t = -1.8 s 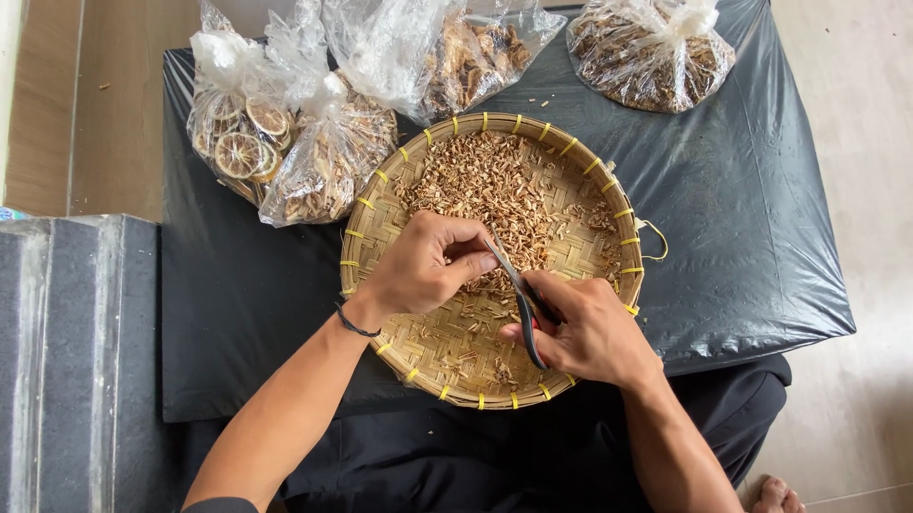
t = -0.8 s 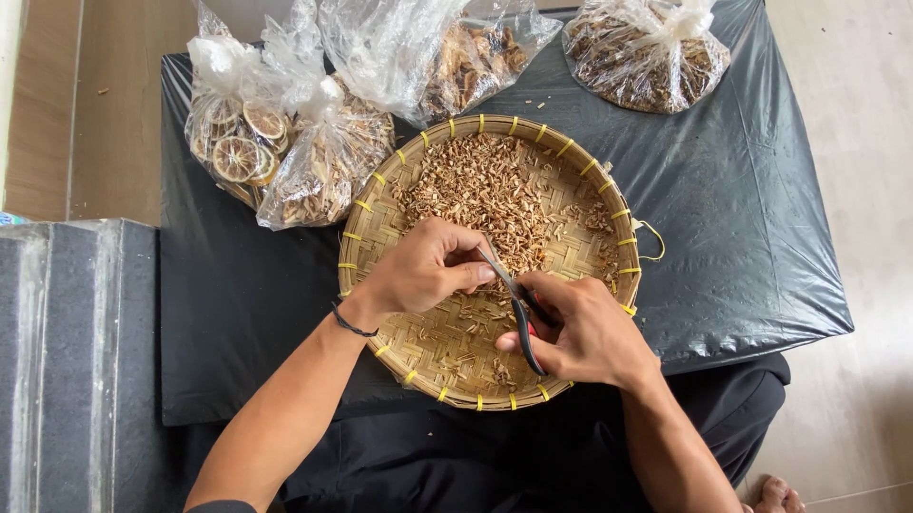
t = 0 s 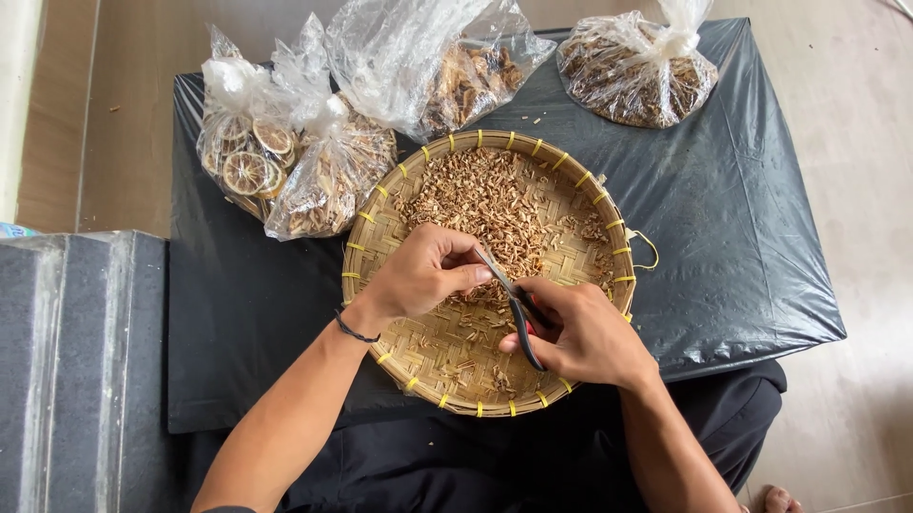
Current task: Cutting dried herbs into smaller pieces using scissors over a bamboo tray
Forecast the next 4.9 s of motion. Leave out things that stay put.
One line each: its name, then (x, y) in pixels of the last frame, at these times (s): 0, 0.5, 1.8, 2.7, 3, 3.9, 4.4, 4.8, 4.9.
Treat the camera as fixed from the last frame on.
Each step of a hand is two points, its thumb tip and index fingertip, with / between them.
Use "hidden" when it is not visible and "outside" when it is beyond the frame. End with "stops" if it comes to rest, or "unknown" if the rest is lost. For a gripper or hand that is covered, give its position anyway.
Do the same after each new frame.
untied clear plastic bag of brown herb slices: (435, 67) (435, 67) (435, 67) (435, 67) (435, 67) (442, 30) (438, 32) (452, 19) (460, 14)
left hand: (487, 274)/(486, 287) (485, 272)/(487, 288) (485, 269)/(484, 286) (461, 231)/(467, 233) (476, 112)/(486, 114) (455, 81)/(473, 93) (467, 88)/(475, 79) (489, 98)/(490, 100) (495, 100)/(495, 101)
right hand: (507, 344)/(505, 298) (508, 339)/(500, 288) (513, 330)/(504, 291) (520, 332)/(511, 294) (520, 331)/(514, 292) (516, 331)/(525, 305) (524, 334)/(515, 296) stops

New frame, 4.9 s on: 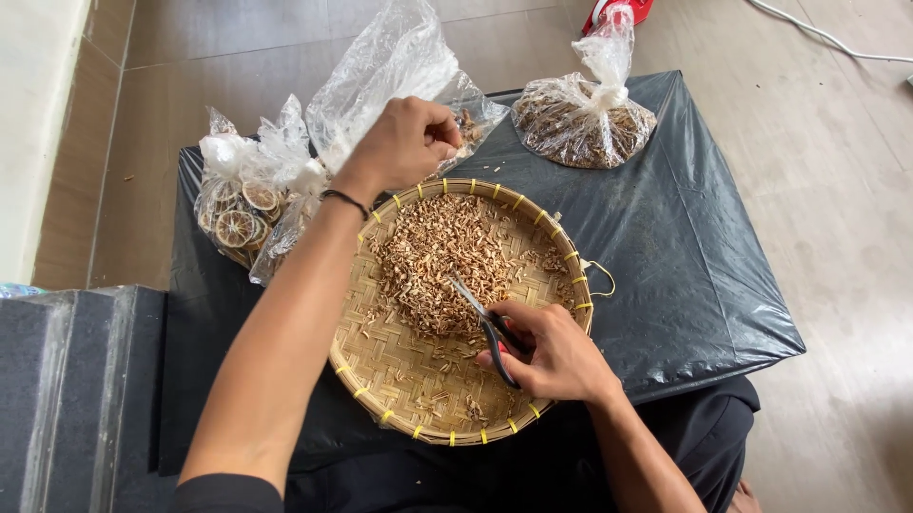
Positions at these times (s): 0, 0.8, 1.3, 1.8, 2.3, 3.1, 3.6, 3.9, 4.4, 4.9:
untied clear plastic bag of brown herb slices: (398, 91) (419, 92) (427, 97) (417, 108) stops
dried herb piece: hidden hidden hidden hidden (446, 134) (434, 123) (431, 127) (431, 133) (434, 132) (452, 238)
left hand: (451, 153)/(452, 154) (438, 147)/(423, 128) (459, 149)/(446, 142) (455, 151)/(448, 149) (448, 140)/(457, 142) (435, 131)/(440, 122) (430, 138)/(435, 134) (426, 141)/(434, 129) (436, 140)/(437, 133) (449, 234)/(453, 252)

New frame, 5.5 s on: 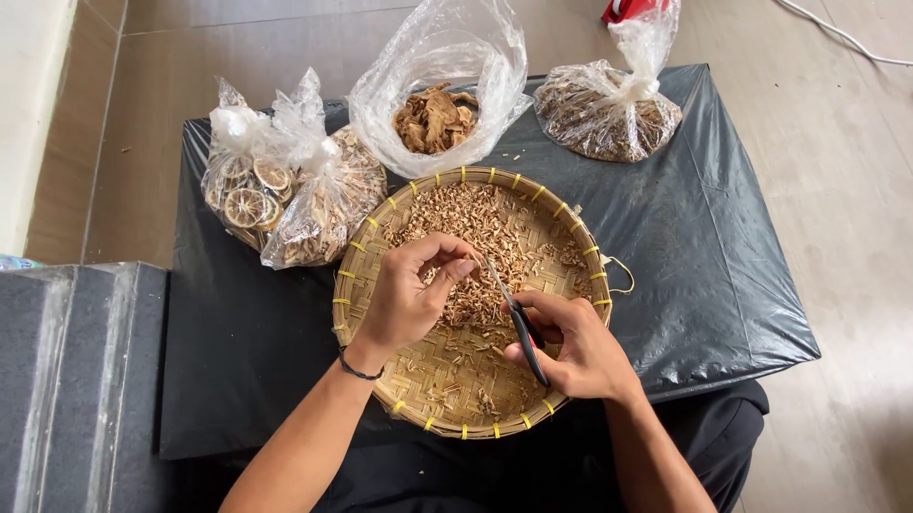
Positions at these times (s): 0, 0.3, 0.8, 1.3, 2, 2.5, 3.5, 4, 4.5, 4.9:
dried herb piece: (475, 261) (476, 268) (477, 274) (478, 272) (476, 276) (480, 284) (483, 294) (484, 294) stops
left hand: (471, 256)/(479, 263) (474, 269)/(479, 276) (478, 277)/(484, 287) (477, 272)/(485, 290) (475, 275)/(478, 302) (480, 280)/(480, 308) (482, 286)/(485, 315) (483, 288)/(481, 319) (487, 296)/(487, 325) (481, 288)/(478, 322)

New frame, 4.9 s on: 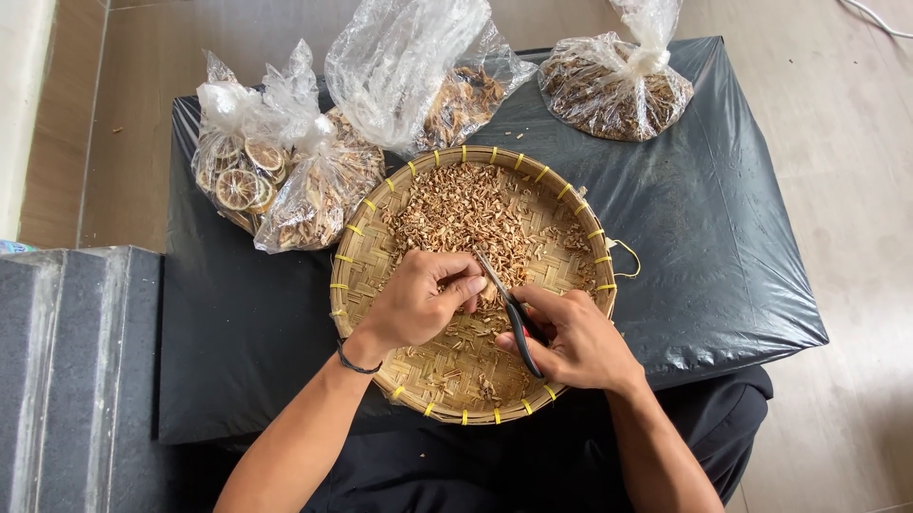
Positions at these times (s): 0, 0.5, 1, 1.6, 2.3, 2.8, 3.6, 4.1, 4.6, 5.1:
dried herb piece: (486, 288) (489, 286) (485, 264) stops
left hand: (483, 274)/(479, 310) (482, 278)/(483, 309) (479, 273)/(487, 279) (477, 264)/(494, 269) (478, 268)/(491, 282) (478, 262)/(489, 278) (478, 271)/(492, 286) (478, 270)/(482, 294) stops

